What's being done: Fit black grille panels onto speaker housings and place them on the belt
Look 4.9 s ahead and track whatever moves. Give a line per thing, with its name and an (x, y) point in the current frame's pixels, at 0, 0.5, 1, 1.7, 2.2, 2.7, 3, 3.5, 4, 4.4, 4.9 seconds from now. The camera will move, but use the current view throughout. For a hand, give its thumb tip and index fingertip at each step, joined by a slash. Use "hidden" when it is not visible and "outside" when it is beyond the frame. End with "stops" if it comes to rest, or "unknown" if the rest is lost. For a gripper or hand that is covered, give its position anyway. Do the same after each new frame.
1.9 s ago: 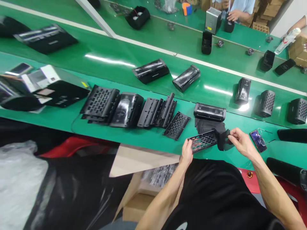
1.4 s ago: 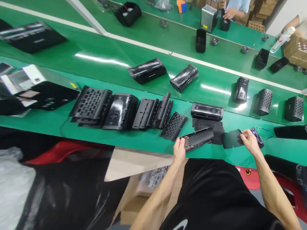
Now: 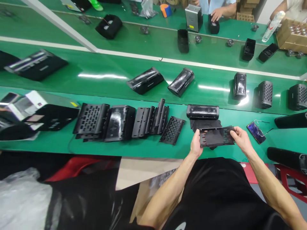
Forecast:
black perforated grille panel: (216, 137) (219, 138) (218, 138) (217, 138) (217, 138) (217, 135) (218, 125) (207, 116) (198, 108) (207, 110) (211, 122)
black mesh fabric sheet: (219, 136) (219, 138) (218, 138) (217, 138) (217, 138) (217, 135) (218, 125) (207, 116) (198, 108) (207, 110) hidden
black speaker housing: (240, 85) (240, 85) (240, 85) (240, 85) (240, 85) (240, 85) (240, 85) (240, 85) (229, 87) (210, 91) (200, 123)
left hand: (201, 129)/(206, 131) (210, 132)/(209, 129) (207, 131)/(207, 128) (206, 132)/(207, 128) (205, 131)/(207, 126) (205, 130)/(207, 123) (198, 125)/(208, 120) (193, 115)/(204, 114) (183, 105)/(207, 103) (198, 107)/(216, 105) (206, 114)/(222, 111)
right hand: (229, 131)/(230, 132) (231, 135)/(233, 138) (231, 136)/(234, 140) (231, 136)/(234, 141) (231, 137)/(234, 140) (232, 134)/(234, 139) (233, 127)/(233, 132) (253, 89)/(252, 93) unknown

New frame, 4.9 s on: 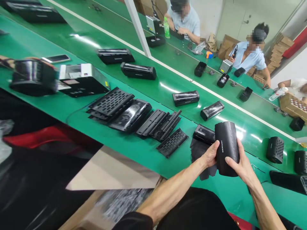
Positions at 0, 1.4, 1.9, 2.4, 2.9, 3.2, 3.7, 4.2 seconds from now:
black perforated grille panel: (217, 150) (247, 164) (236, 174) (233, 178) (226, 193) (224, 199) (224, 204) (222, 194)
black speaker housing: (227, 148) (257, 154) (240, 164) (235, 169) (228, 183) (227, 188) (227, 193) (226, 185)
left hand: (218, 141)/(230, 144) (227, 147)/(234, 145) (224, 161)/(221, 141) (218, 165)/(216, 146) (212, 180)/(210, 160) (210, 185)/(209, 165) unknown

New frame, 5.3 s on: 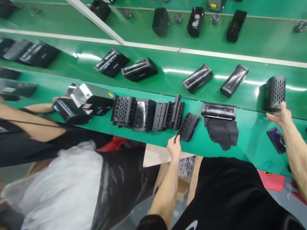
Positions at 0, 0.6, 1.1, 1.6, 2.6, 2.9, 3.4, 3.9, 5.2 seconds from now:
black perforated grille panel: (279, 92) (293, 101) stops
black speaker housing: (275, 93) (289, 103) stops
black perforated grille panel: (188, 127) (188, 139) (196, 144) (222, 142) (229, 146) (228, 146) (228, 146) (229, 145) (232, 143)
black mesh fabric sheet: (223, 132) (222, 132) (223, 131) (222, 143) (228, 145) (228, 145) (228, 145) (229, 145) (231, 143)
left hand: (178, 135)/(177, 136) (173, 143)/(173, 142) (185, 142)/(185, 142) (207, 136)/(211, 135) (221, 142)/(217, 137) (216, 148)/(218, 137) (215, 146)/(219, 136) (218, 141)/(219, 135) (220, 143)/(221, 132)
right hand: (284, 100)/(280, 102) (231, 142)/(231, 144) (231, 141)/(231, 144) (231, 139)/(237, 142) (241, 145)/(244, 143) (243, 145)/(244, 141) (243, 142)/(246, 145) (244, 141)/(247, 144) (248, 139)/(248, 141)

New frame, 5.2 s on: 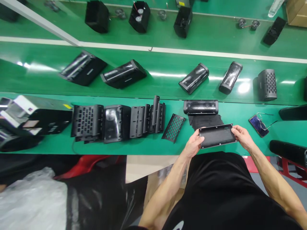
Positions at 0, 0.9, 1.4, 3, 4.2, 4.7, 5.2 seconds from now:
black perforated grille panel: (217, 136) (216, 130) (217, 126) (204, 119) (214, 129) (226, 129) (227, 138)
black mesh fabric sheet: (217, 136) (216, 130) (217, 126) (204, 119) hidden hidden hidden
black speaker housing: (231, 77) (231, 77) (231, 77) (278, 88) (218, 131) (228, 124) (226, 133)
left hand: (205, 137)/(206, 128) (205, 132)/(205, 125) (204, 127)/(205, 121) (192, 117)/(214, 112) (218, 133)/(222, 114) (210, 123)/(210, 103) (208, 138)/(211, 109)
right hand: (231, 129)/(232, 131) (231, 124)/(231, 127) (230, 119)/(230, 122) (273, 101)/(255, 96) (226, 133)/(235, 106) (235, 137)/(253, 118) (242, 143)/(250, 121)

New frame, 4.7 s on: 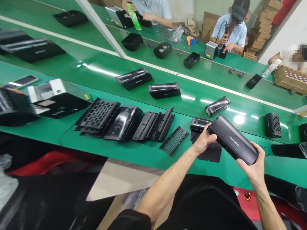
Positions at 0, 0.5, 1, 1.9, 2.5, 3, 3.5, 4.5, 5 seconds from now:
black perforated grille panel: (229, 147) (233, 154) (246, 144) (238, 159) (241, 156) (233, 158) (237, 148) (255, 116) (261, 118)
black speaker housing: (234, 141) (233, 147) (241, 144) (231, 157) (233, 157) (229, 156) (233, 152) (253, 117) (259, 118)
black perforated grille panel: (174, 141) (174, 141) (174, 141) (174, 141) (174, 141) (174, 141) (174, 141) (175, 143) (176, 149)
left hand: (219, 137)/(219, 123) (217, 149)/(221, 126) (217, 152)/(219, 140) (215, 160)/(211, 144) (210, 168)/(208, 148) (209, 160)/(207, 149) (216, 153)/(211, 144) (165, 149)/(160, 151) (164, 151)/(161, 151)
right hand: (236, 156)/(252, 142) (242, 162)/(250, 145) (231, 158)/(243, 135) (237, 170)/(239, 156) (237, 177)/(240, 158) (233, 171)/(235, 159) (240, 165)/(237, 162) (258, 124)/(253, 127) (222, 157)/(224, 160)

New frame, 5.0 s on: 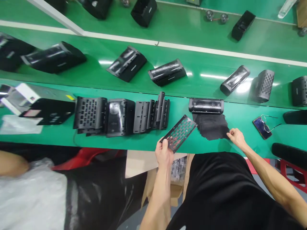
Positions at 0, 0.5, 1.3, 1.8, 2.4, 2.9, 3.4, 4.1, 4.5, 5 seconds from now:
black perforated grille panel: (179, 134) (193, 137) (213, 135) (217, 135) (220, 135) (219, 135) (220, 135) (223, 133) stops
black mesh fabric sheet: (213, 127) (225, 127) (212, 139) (218, 135) (219, 135) (218, 135) (218, 135) (221, 134) stops
left hand: (166, 138)/(165, 138) (181, 136)/(181, 136) (204, 130)/(204, 129) (208, 134)/(204, 129) (209, 131)/(207, 126) (209, 130)/(207, 126) (209, 132)/(208, 124) (211, 136)/(211, 121) (211, 134)/(210, 120) (219, 115)/(229, 128)
right hand: (228, 134)/(230, 136) (230, 124)/(228, 127) (223, 130)/(219, 132) (231, 131)/(234, 130) (231, 134)/(235, 136) (231, 133)/(236, 137) (232, 132)/(236, 137) (238, 129)/(239, 134) (239, 126)/(238, 132) (234, 118)/(235, 122)

